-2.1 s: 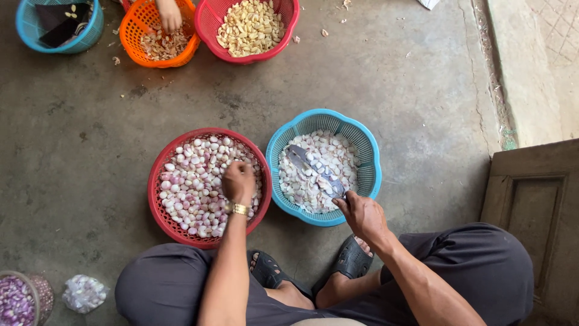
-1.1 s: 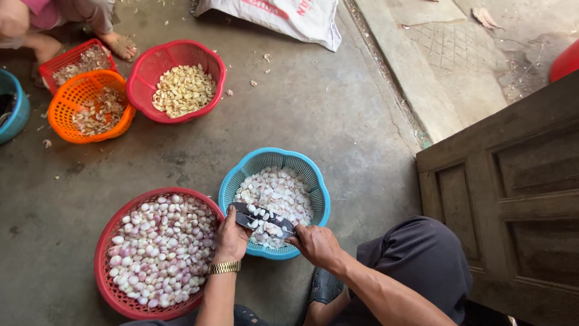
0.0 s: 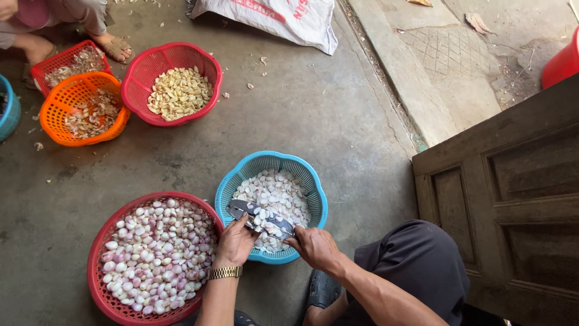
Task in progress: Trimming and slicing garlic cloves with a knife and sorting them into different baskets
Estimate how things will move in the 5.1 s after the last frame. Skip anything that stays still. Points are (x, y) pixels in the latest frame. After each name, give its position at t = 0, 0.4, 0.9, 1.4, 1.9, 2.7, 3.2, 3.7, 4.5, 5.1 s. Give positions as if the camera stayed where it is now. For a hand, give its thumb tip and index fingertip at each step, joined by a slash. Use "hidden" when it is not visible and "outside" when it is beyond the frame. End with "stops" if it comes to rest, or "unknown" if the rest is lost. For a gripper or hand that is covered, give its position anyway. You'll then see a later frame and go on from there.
dark slotted slicing knife: (264, 219) (268, 214) (265, 218) (267, 217) (266, 220) (266, 220) (267, 222) (275, 208) (271, 216) (267, 216)
left hand: (246, 214)/(253, 210) (249, 217)/(251, 220) (194, 262)/(195, 261) (198, 231)/(198, 229) (238, 213)/(247, 219) (242, 213)/(245, 225) (242, 212)/(243, 220) (260, 224)/(265, 225) (192, 249)/(188, 253) (230, 217)/(233, 220)
right hand: (287, 240)/(302, 242) (287, 235)/(305, 239) (285, 237)/(300, 240) (286, 238)/(303, 240) (288, 239)/(302, 241) (291, 242)/(304, 243) (290, 244)/(304, 245) (299, 231)/(303, 223) (296, 237)/(300, 230) (286, 236)/(297, 238)

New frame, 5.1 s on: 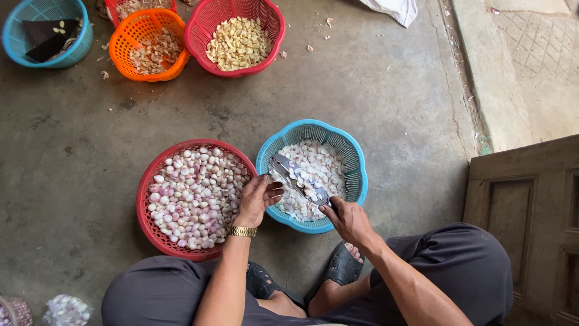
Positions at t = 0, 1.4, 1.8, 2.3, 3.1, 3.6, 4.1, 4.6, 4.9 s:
left hand: (266, 177)/(269, 180) (278, 182)/(281, 180) (279, 175)/(289, 180) (288, 178)/(295, 187) (285, 178)/(292, 185) (295, 179)/(304, 183) (290, 178)/(290, 187) (286, 178)/(293, 185) (284, 183)/(286, 181)

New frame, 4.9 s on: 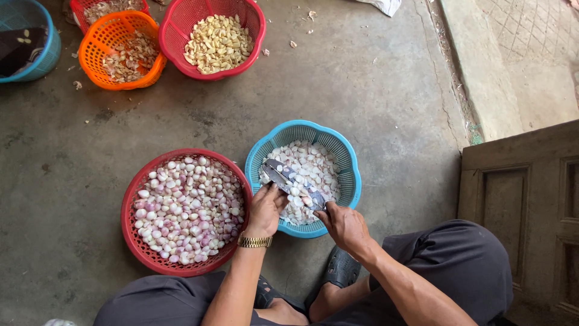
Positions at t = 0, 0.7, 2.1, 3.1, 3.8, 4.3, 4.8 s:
dark slotted slicing knife: (296, 186) (293, 188) (292, 188) (296, 184) (294, 189) (291, 189) (283, 192)
left hand: (273, 186)/(275, 184) (271, 181)/(277, 186) (275, 177)/(283, 182) (222, 206)/(218, 201) (227, 203)/(222, 200) (224, 181)/(230, 183) (270, 185)/(274, 183)
right hand: (317, 212)/(332, 218) (316, 215)/(330, 217) (316, 214)/(330, 218) (320, 207)/(325, 199) (319, 212)/(323, 204) (314, 213)/(320, 209) (307, 216)/(321, 218)

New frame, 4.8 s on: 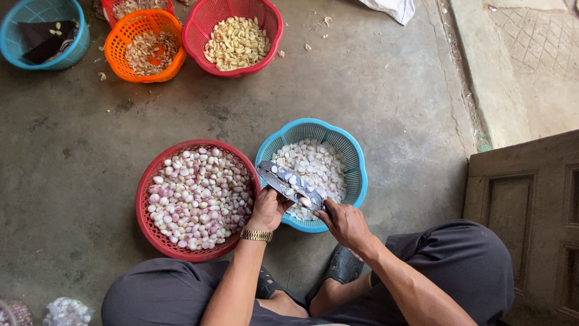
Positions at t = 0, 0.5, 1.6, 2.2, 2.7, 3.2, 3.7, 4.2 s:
dark slotted slicing knife: (293, 187) (296, 188) (306, 180) (300, 192) (303, 185) (304, 186) (301, 190) (304, 186)
left hand: (280, 181)/(284, 180) (277, 179)/(281, 175) (289, 183)/(294, 181) (286, 174)/(287, 181) (290, 178)/(294, 188) (293, 181)/(293, 188) (285, 176)/(293, 175) (287, 175)/(293, 186)

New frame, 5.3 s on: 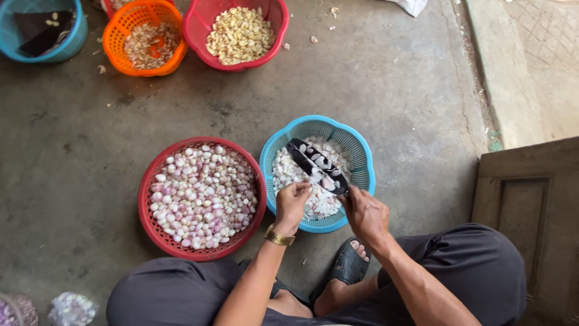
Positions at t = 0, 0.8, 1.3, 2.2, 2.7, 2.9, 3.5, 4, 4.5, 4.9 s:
dark slotted slicing knife: (320, 169) (313, 182) (309, 177) (313, 179) (309, 181) (327, 165) (309, 184) (309, 188) (321, 169) (319, 175)
small peeled bulb: hidden hidden (261, 177) (285, 178) (282, 179) (287, 181) hidden hidden (308, 188) (306, 189)
left hand: (310, 189)/(309, 187) (247, 207)/(243, 207) (256, 174)/(258, 175) (283, 176)/(288, 172) (285, 176)/(282, 168) (297, 188)/(288, 161) (290, 176)/(291, 172) (292, 178)/(294, 173) (296, 176)/(312, 177) (295, 176)/(307, 180)
right hand: (341, 198)/(350, 194) (337, 207)/(343, 198) (335, 207)/(340, 198) (334, 208)/(343, 209) (329, 211)/(339, 215) (340, 197)/(350, 209) (332, 211)/(345, 214) (332, 214)/(345, 219) (341, 198)/(354, 206) (337, 203)/(351, 209)

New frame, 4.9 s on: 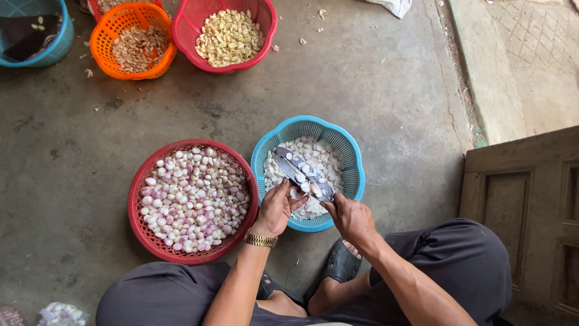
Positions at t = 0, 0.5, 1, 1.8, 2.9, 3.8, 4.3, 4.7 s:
dark slotted slicing knife: (307, 177) (301, 186) (299, 189) (303, 187) (300, 177) (304, 182) (304, 182) (298, 184)
small peeled bulb: (294, 191) (285, 193) hidden hidden (309, 193) hidden hidden hidden
left hand: (283, 178)/(295, 181) (280, 178)/(286, 184) (281, 177)/(286, 182) (282, 174)/(291, 183) (294, 180)/(315, 183) (208, 176)/(202, 174) (204, 210)/(200, 208) (206, 200)/(202, 206)
right hand: (325, 204)/(339, 209) (323, 211)/(338, 216) (321, 214)/(336, 218) (323, 210)/(337, 215) (312, 207)/(315, 196) (506, 186)/(510, 169) (459, 219)/(467, 214) (319, 209)/(329, 196)

